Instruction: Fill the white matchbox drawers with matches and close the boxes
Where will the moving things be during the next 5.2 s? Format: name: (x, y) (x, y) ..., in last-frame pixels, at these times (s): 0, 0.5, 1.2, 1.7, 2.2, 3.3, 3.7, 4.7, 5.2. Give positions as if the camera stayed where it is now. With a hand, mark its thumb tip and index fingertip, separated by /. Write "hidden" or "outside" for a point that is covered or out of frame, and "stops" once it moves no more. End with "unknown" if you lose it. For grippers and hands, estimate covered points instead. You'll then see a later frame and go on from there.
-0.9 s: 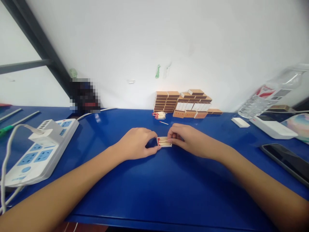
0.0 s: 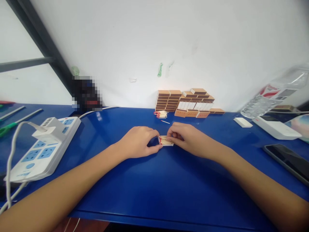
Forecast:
small bunch of red-tipped matches: hidden hidden hidden hidden hidden (160, 115) (161, 118) (164, 137) (164, 138)
right hand: (168, 137)/(171, 141) (168, 139)/(168, 141) (164, 144)/(169, 147) (172, 126)/(173, 130) (170, 122)/(173, 125) (164, 116)/(164, 118) (165, 118)/(167, 121) (168, 136)/(170, 140) (166, 135)/(167, 139)

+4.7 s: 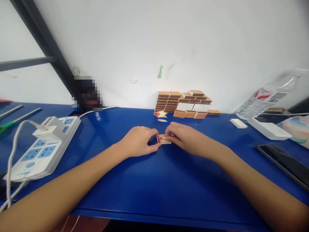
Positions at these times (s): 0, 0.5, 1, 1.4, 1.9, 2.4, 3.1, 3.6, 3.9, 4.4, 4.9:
white matchbox drawer: (164, 140) (164, 139) (164, 140) (164, 139) (164, 139) (164, 139) (164, 139) (163, 130) (162, 125) (161, 122) (163, 120)
orange-brown matchbox sleeve: (214, 112) (214, 112) (214, 112) (214, 112) (214, 112) (214, 112) (214, 111) (230, 98) (178, 119) (175, 120) (176, 118)
left hand: (159, 145)/(157, 138) (159, 144)/(158, 139) (159, 144)/(157, 139) (159, 145)/(158, 138) (159, 145)/(157, 138) (159, 143)/(158, 137) (160, 144)/(157, 138) (158, 137)/(156, 130) (157, 132)/(156, 124) (157, 129)/(156, 119) (158, 127)/(158, 117)
right hand: (167, 136)/(169, 140) (166, 135)/(167, 139) (164, 136)/(167, 139) (168, 135)/(167, 137) (167, 135)/(167, 138) (184, 119)/(187, 123) (216, 109)/(216, 113) (237, 95)/(232, 101) (181, 113)/(186, 124) (178, 116)/(177, 116) (180, 115)/(174, 114)

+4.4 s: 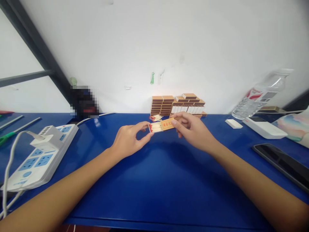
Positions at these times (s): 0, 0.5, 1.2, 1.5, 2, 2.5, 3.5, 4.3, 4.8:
orange-brown matchbox sleeve: (167, 124) (169, 122) (158, 134) (159, 133) (165, 102) (167, 93) (169, 95) stops
white matchbox drawer: (234, 124) (234, 124) (234, 124) (234, 124) (234, 124) (213, 129) (159, 142) (154, 141) (154, 143)
left hand: (151, 134)/(150, 124) (152, 132)/(152, 123) (159, 146)/(156, 129) (161, 143)/(158, 131) (161, 111)/(158, 104) (164, 98)/(162, 93) (157, 153)/(154, 141) (152, 147)/(151, 141) (152, 148)/(151, 142)
right hand: (171, 121)/(171, 120) (172, 119)/(168, 118) (161, 132)/(155, 121) (162, 131)/(157, 123) (180, 114)/(177, 110) (214, 104)/(213, 110) (158, 149)/(156, 145) (161, 128)/(164, 131) (158, 135)/(159, 139)

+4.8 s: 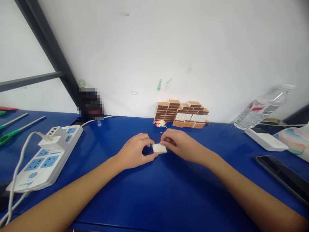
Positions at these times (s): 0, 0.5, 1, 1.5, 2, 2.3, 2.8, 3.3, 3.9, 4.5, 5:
white matchbox drawer: (159, 148) (159, 149) (159, 149) (159, 149) (162, 153) (163, 153) (162, 155) (163, 154) (162, 153) (163, 156) (165, 157)
bunch of red-tipped matches: (160, 123) (160, 123) (160, 123) (161, 129) (167, 141) (168, 141) (163, 152) (162, 152) (162, 152) (162, 154) (164, 155)
left hand: (157, 154)/(155, 147) (157, 154)/(155, 148) (157, 155)/(155, 148) (158, 155)/(155, 148) (159, 158)/(157, 151) (160, 158)/(159, 151) (160, 158)/(157, 152) (160, 159)/(157, 152) (160, 158)/(157, 152) (161, 161)/(159, 154) (161, 161)/(159, 155)
right hand: (163, 141)/(164, 145) (163, 135)/(165, 138) (163, 127)/(160, 122) (163, 131)/(164, 130) (170, 143)/(169, 143) (174, 141)/(170, 142) (165, 153)/(163, 155) (168, 152)/(167, 155) (170, 153)/(170, 156) (164, 153)/(165, 157) (167, 154)/(170, 160)

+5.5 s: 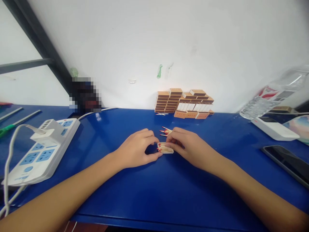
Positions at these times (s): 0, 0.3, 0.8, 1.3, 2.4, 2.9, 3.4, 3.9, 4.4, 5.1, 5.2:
right hand: (167, 144)/(169, 148) (164, 148)/(162, 152) (163, 148)/(166, 153) (166, 150)/(157, 153) (163, 147)/(164, 151) (168, 146)/(169, 149) (167, 145)/(169, 151) (167, 143)/(169, 147) (169, 134)/(169, 135) (167, 136)/(166, 139) (163, 139)/(164, 143)

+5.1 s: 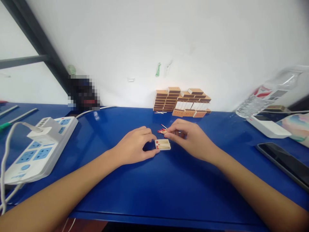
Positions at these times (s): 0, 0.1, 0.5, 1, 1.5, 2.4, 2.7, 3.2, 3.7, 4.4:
few red-tipped matches: (163, 132) (160, 135) (161, 142) (162, 143) (162, 143) (162, 145) (161, 149) (162, 147) stops
right hand: (165, 133)/(165, 136) (162, 136)/(162, 140) (164, 143)/(164, 144) (166, 143)/(168, 146) (166, 142)/(165, 143) (164, 145)/(164, 148) (162, 148)/(161, 149) (163, 146)/(164, 147) (166, 146)/(169, 145) (167, 148)/(168, 151)

